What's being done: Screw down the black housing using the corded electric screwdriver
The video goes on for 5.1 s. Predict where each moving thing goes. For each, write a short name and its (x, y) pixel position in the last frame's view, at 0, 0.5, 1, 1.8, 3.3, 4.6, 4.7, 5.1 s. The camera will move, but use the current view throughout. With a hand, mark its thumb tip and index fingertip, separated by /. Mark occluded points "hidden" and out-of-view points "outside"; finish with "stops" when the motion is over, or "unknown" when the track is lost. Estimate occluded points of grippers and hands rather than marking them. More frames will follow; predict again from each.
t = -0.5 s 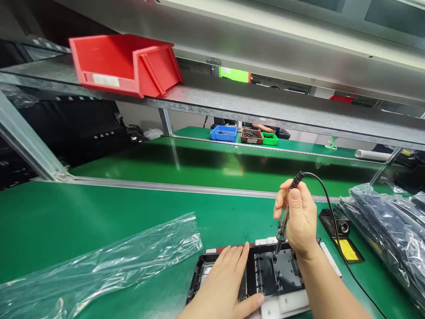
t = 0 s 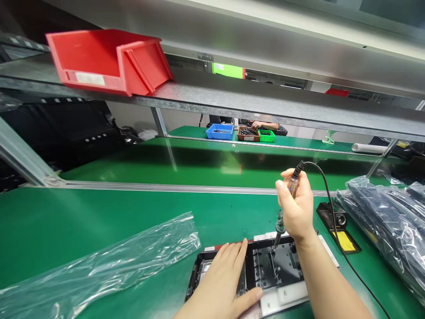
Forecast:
right hand: (280, 180)/(280, 179) (271, 190)/(276, 188) (274, 188)/(280, 185) stops

